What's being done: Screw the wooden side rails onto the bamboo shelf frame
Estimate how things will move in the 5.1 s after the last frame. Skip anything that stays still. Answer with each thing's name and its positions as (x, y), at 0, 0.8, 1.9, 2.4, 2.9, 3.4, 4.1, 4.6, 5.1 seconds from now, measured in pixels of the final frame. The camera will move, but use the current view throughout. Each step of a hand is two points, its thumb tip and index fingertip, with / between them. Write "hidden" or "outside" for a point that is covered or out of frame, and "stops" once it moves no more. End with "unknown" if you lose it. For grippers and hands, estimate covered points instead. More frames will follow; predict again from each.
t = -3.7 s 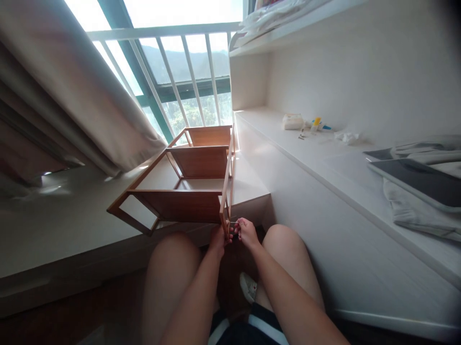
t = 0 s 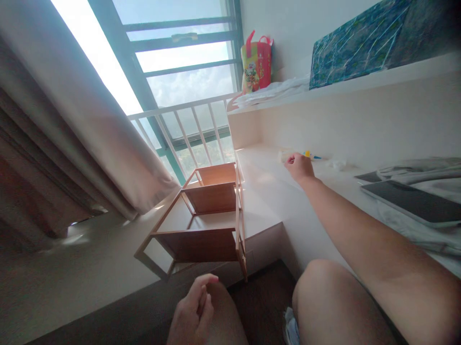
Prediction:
small dark screw: (290, 160) (243, 229) (241, 232) (241, 233) (241, 230) stops
left hand: (212, 295)/(217, 283) (235, 234)/(237, 228) (239, 234)/(236, 230) (239, 234)/(236, 230) (240, 233)/(237, 226) (241, 236)/(243, 221) stops
right hand: (288, 164)/(287, 163) (247, 223)/(248, 226) (247, 228)/(247, 229) (243, 230)/(244, 230) (243, 228)/(244, 228) (243, 229)/(241, 228) (243, 229)/(240, 228) (241, 225)/(241, 232) (252, 230)/(247, 231)

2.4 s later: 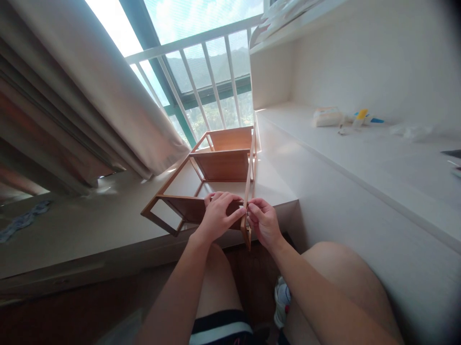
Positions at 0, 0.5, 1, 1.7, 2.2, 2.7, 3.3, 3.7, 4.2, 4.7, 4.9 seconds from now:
small metal hex key: (249, 218) (249, 213) (250, 209) (249, 208) (250, 207) (257, 208) (263, 207) (258, 201) stops
left hand: (245, 209)/(242, 204) (246, 207)/(244, 199) (247, 210)/(251, 195) stops
right hand: (251, 205)/(252, 205) (251, 203)/(252, 203) (251, 203)/(249, 202) (250, 203)/(247, 202) (249, 199)/(247, 207) (260, 205)/(255, 205) (263, 207)/(260, 212) (265, 199)/(265, 200) (266, 199)/(266, 201) (265, 204)/(266, 205) (265, 206)/(265, 207)

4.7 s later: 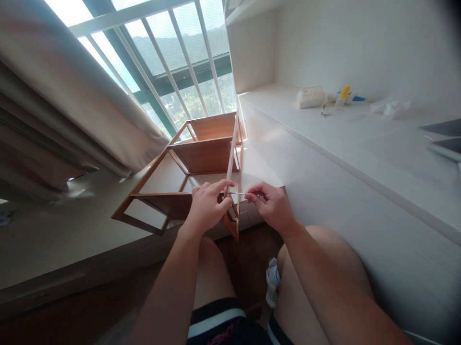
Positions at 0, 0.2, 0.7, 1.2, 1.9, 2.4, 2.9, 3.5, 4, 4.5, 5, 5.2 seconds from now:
right hand: (247, 195)/(248, 197) (246, 197)/(248, 198) (246, 194)/(249, 196) (247, 188)/(250, 196) (244, 191)/(246, 202) (245, 191)/(247, 202) (245, 189)/(253, 208) (251, 184)/(254, 203) (244, 192)/(251, 205) stops

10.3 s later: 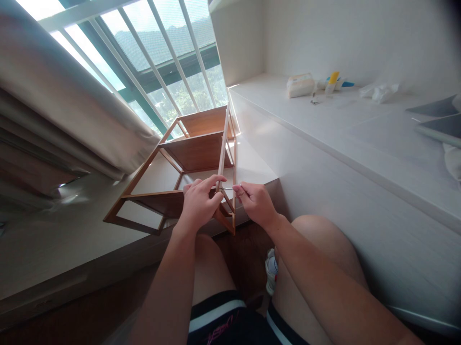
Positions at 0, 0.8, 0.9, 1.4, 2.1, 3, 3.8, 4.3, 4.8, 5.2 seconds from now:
small metal hex key: (230, 189) (231, 189) (231, 189) (231, 188) (231, 188) (239, 180) (232, 187) stops
right hand: (234, 187)/(242, 202) (236, 182)/(240, 203) (236, 182)/(241, 203) (236, 181)/(241, 201) (236, 178)/(242, 195) (246, 173)/(253, 193) (235, 186)/(244, 197) (235, 188)/(247, 200) (236, 182)/(243, 204) (237, 181)/(240, 202)

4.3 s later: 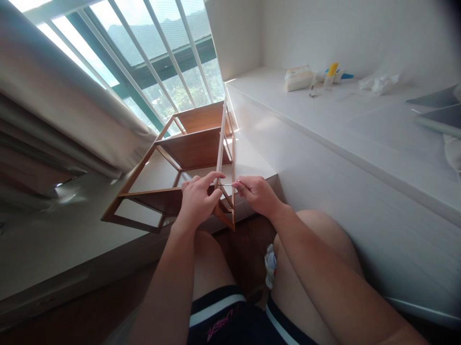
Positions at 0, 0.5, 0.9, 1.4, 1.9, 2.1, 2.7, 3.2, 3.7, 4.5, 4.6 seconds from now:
right hand: (233, 184)/(245, 196) (234, 179)/(241, 201) (234, 177)/(238, 198) (235, 176)/(242, 194) (235, 176)/(245, 191) (235, 175)/(244, 191) (235, 176)/(240, 195) (234, 176)/(241, 190) (240, 171)/(247, 185) (235, 177)/(241, 190) (235, 176)/(242, 190)

